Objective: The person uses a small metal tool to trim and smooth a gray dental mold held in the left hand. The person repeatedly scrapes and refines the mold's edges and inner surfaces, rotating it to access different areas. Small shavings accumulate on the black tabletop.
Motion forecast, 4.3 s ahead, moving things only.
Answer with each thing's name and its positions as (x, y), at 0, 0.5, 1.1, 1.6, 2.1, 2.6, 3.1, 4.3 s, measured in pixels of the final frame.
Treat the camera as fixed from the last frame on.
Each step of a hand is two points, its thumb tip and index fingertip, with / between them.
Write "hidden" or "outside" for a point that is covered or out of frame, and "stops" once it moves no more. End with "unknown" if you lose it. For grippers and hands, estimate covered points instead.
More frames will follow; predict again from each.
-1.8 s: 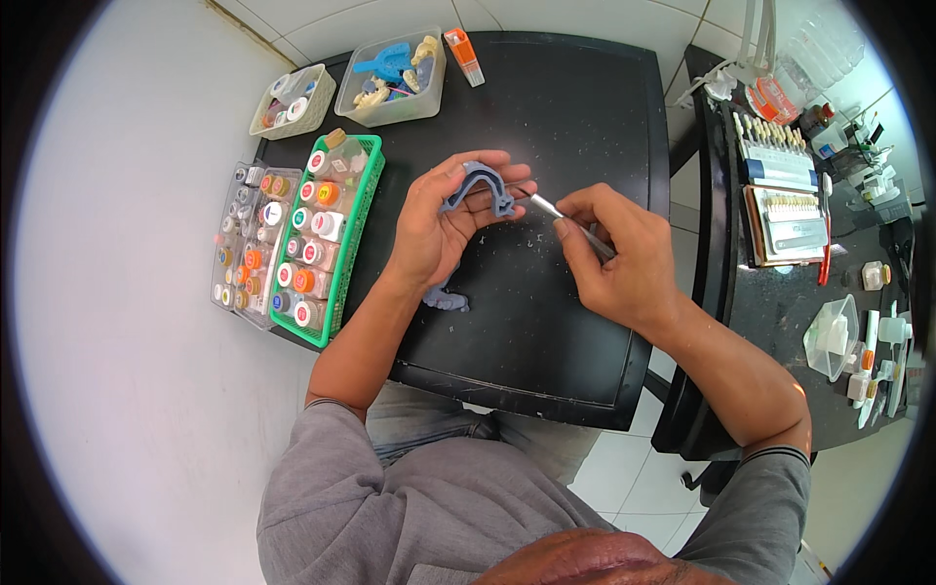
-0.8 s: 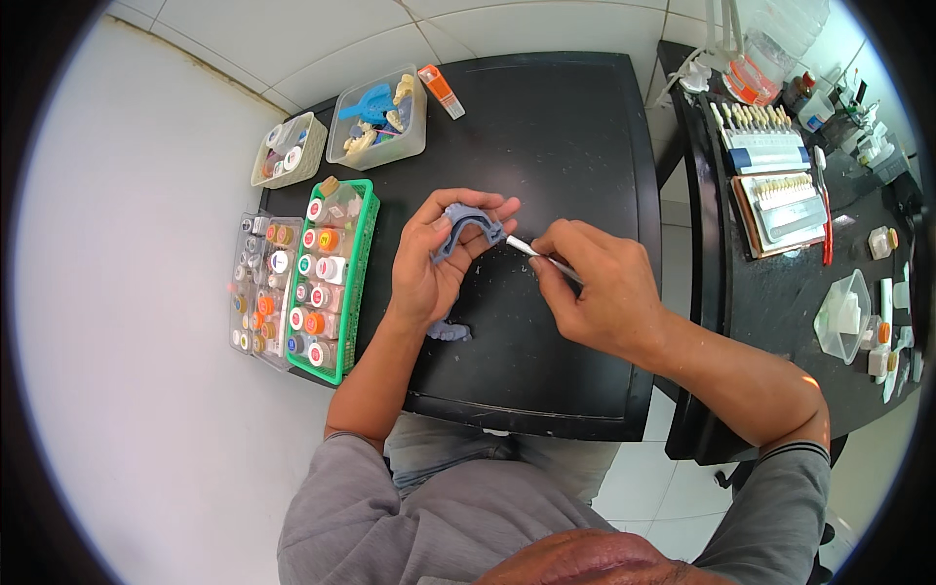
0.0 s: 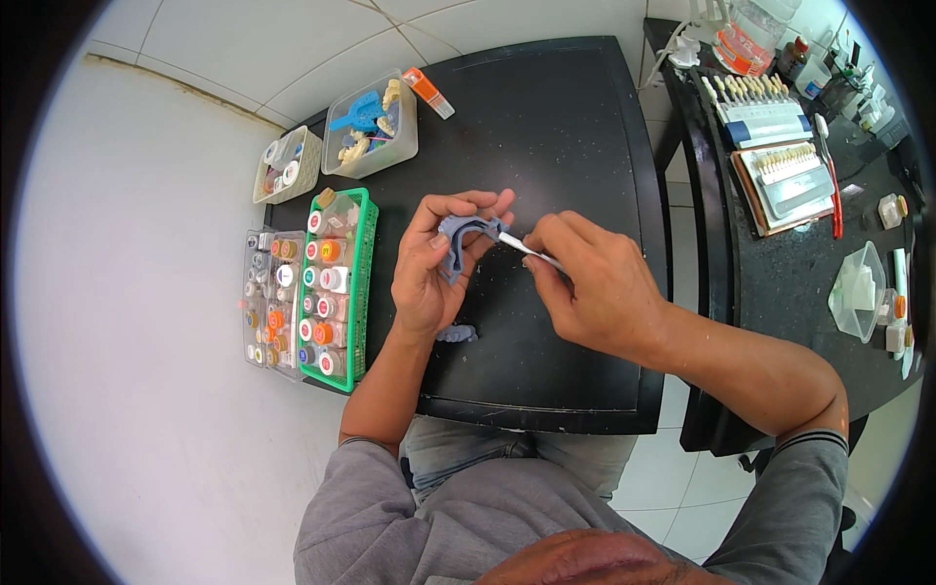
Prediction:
gray dental arch mold: (465, 235) (470, 238) (467, 238) (474, 240) (475, 238) (473, 236) (439, 229) (373, 314)
small metal craft knife: (537, 256) (539, 257) (537, 258) (542, 258) (543, 257) (542, 254) (502, 255) (473, 305)
left hand: (443, 235)/(469, 208) (449, 240)/(473, 212) (443, 241)/(471, 210) (454, 240)/(480, 214) (451, 238)/(479, 213) (449, 231)/(480, 209) (408, 219)/(439, 203) (328, 316)/(368, 265)
right hand: (537, 266)/(541, 247) (541, 268)/(547, 253) (540, 268)/(548, 255) (545, 267)/(549, 251) (546, 267)/(549, 249) (543, 265)/(543, 244) (504, 263)/(508, 250) (468, 313)/(473, 301)

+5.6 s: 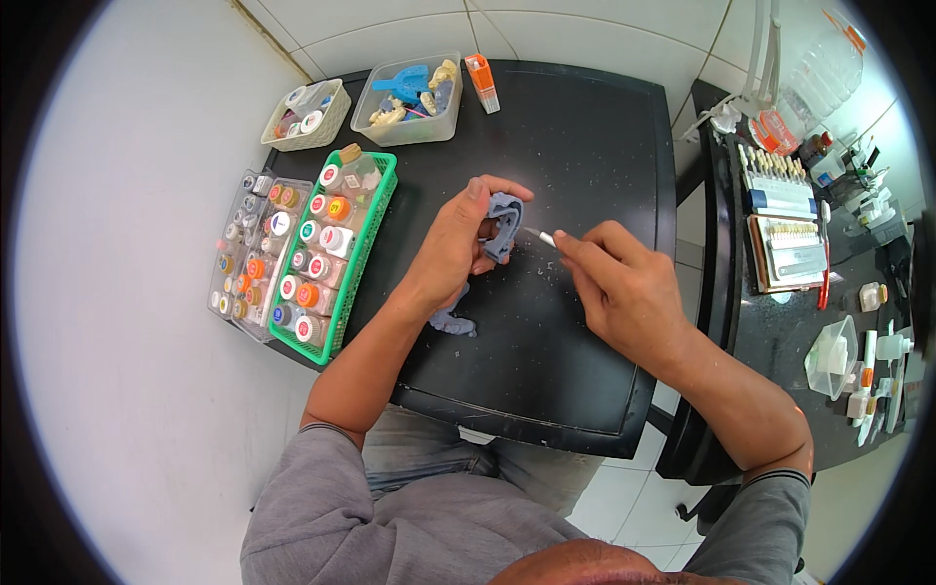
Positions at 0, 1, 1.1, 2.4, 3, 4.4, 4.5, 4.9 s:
gray dental arch mold: (503, 224) (536, 223) (541, 223) (593, 211) (569, 208) (535, 221) (530, 224) (491, 225)
small metal craft knife: (565, 247) (594, 265) (598, 264) (662, 249) (642, 250) (640, 218) (624, 236) (567, 195)
left hand: (470, 171)/(524, 201) (495, 182)/(552, 193) (500, 183)/(555, 193) (559, 166)/(607, 188) (520, 157)/(587, 202) (487, 165)/(556, 213) (481, 166)/(550, 215) (449, 179)/(509, 212)
right hand: (573, 264)/(561, 241) (603, 286)/(590, 258) (606, 286)/(593, 258) (663, 263)/(663, 244) (647, 261)/(653, 255) (616, 266)/(619, 204) (601, 271)/(603, 220) (554, 231)/(546, 199)

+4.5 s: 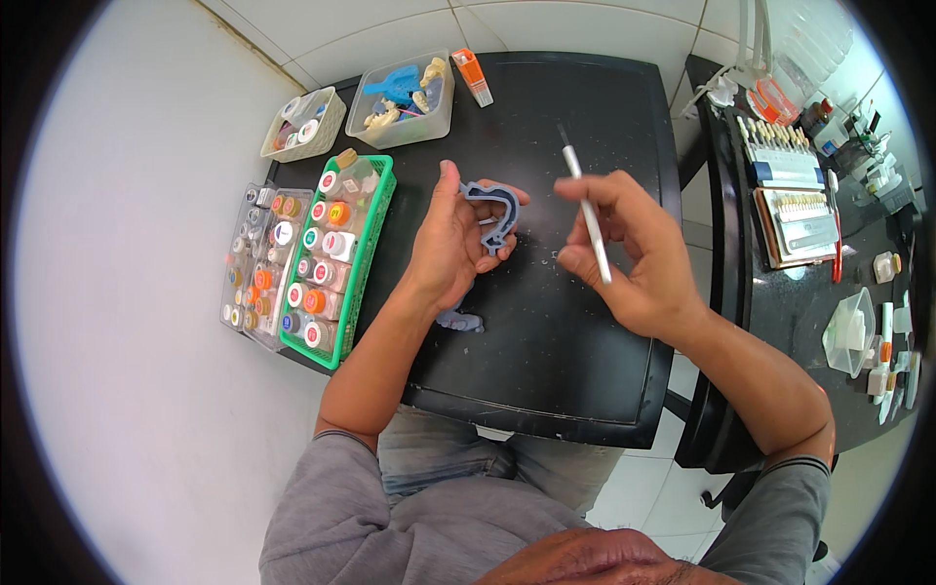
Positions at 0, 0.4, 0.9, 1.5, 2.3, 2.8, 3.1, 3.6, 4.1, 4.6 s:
gray dental arch mold: (496, 209) (458, 214) (418, 193) (427, 199) (430, 334) (496, 181) (506, 129) (505, 106) (516, 113) (517, 116)
small metal craft knife: (586, 209) (526, 173) (464, 198) (475, 210) (508, 265) (562, 173) (544, 134) (533, 107) (539, 115) (539, 117)
left hand: (437, 155)/(520, 198) (411, 171)/(478, 199) (429, 214)/(429, 183) (433, 226)/(432, 184) (452, 386)/(420, 296) (509, 223)/(497, 148) (515, 158)/(503, 107) (510, 124)/(497, 91) (522, 130)/(506, 100) (521, 133)/(508, 104)
right hand: (566, 250)/(561, 194) (515, 213)/(506, 180) (470, 206)/(463, 192) (474, 214)/(470, 205) (508, 269)/(510, 260) (561, 173)/(564, 171) (548, 138)/(546, 130) (539, 110)/(532, 105) (543, 117)/(537, 113) (544, 121)/(538, 115)

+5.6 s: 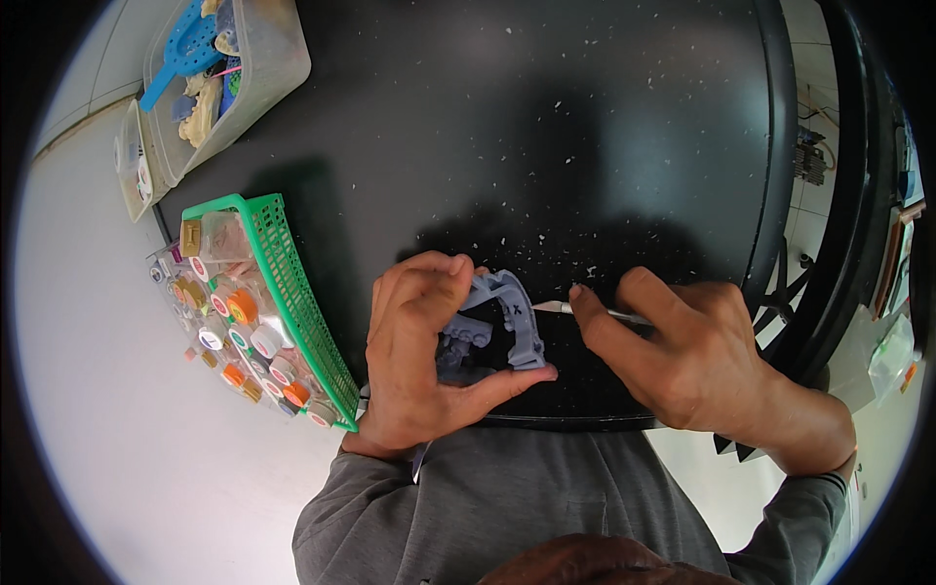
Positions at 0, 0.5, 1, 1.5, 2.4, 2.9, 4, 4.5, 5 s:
gray dental arch mold: (510, 310) (514, 309) (504, 297) (514, 282) (506, 285) (505, 294) (502, 291) (500, 376) outside
small metal craft knife: (601, 313) (599, 301) (597, 301) (600, 285) (585, 278) (593, 298) (583, 282) (588, 362) outside
left hand: (541, 377)/(465, 264) (545, 382)/(465, 262) (537, 372)/(465, 246) (548, 358)/(473, 233) (542, 351)/(462, 229) (535, 369)/(464, 243) (530, 365)/(457, 235) (533, 441)/(452, 318) outside
right hand: (615, 344)/(597, 306) (610, 340)/(599, 302) (614, 333)/(594, 294) (611, 314)/(598, 285) (596, 305)/(584, 272) (601, 320)/(593, 294) (591, 302)/(583, 280) (593, 377)/(580, 369) outside

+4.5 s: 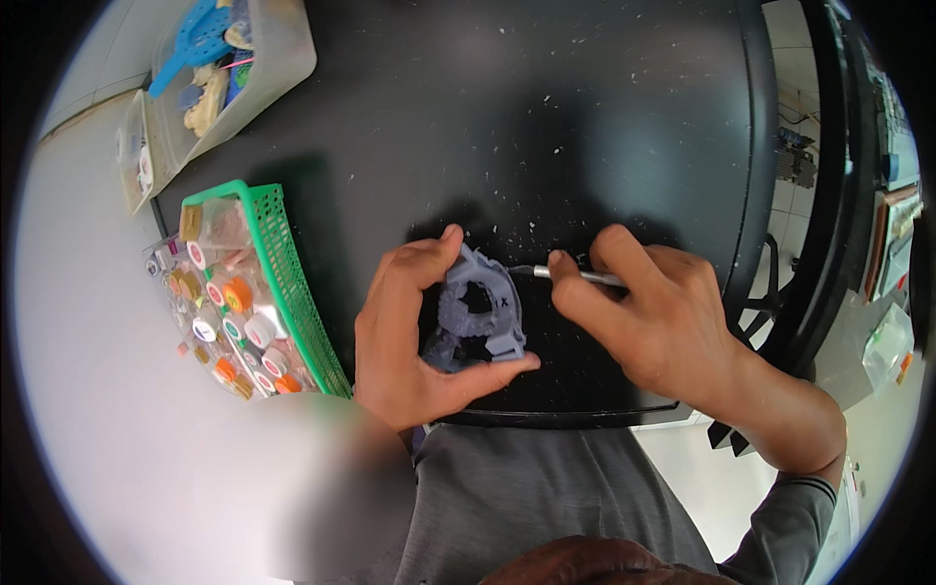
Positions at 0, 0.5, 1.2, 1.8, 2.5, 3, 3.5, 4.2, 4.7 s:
gray dental arch mold: (496, 294) outside outside outside outside outside outside stops
small metal craft knife: (578, 275) outside outside outside outside outside outside stops
left hand: (529, 373)/(453, 231) outside outside unknown
right hand: (584, 293)/(570, 277) outside outside outside outside outside outside stops

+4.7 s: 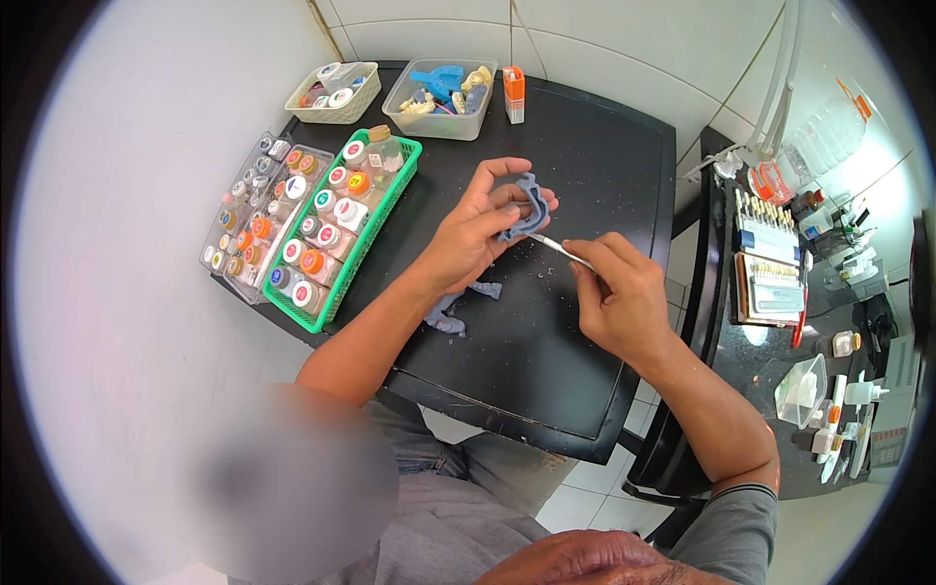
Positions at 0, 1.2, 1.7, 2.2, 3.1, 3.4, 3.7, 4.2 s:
gray dental arch mold: (531, 212) hidden hidden hidden (512, 217) (497, 213) (489, 215) (479, 211)
small metal craft knife: (567, 254) (556, 254) (554, 256) (553, 255) (546, 265) (544, 269) (538, 257) (547, 246)
right hand: (583, 267)/(571, 249) (567, 270)/(561, 251) (565, 272)/(559, 253) (564, 271)/(560, 253) (559, 280)/(553, 264) (554, 278)/(552, 266) (550, 265)/(549, 262) (558, 255)/(560, 258)

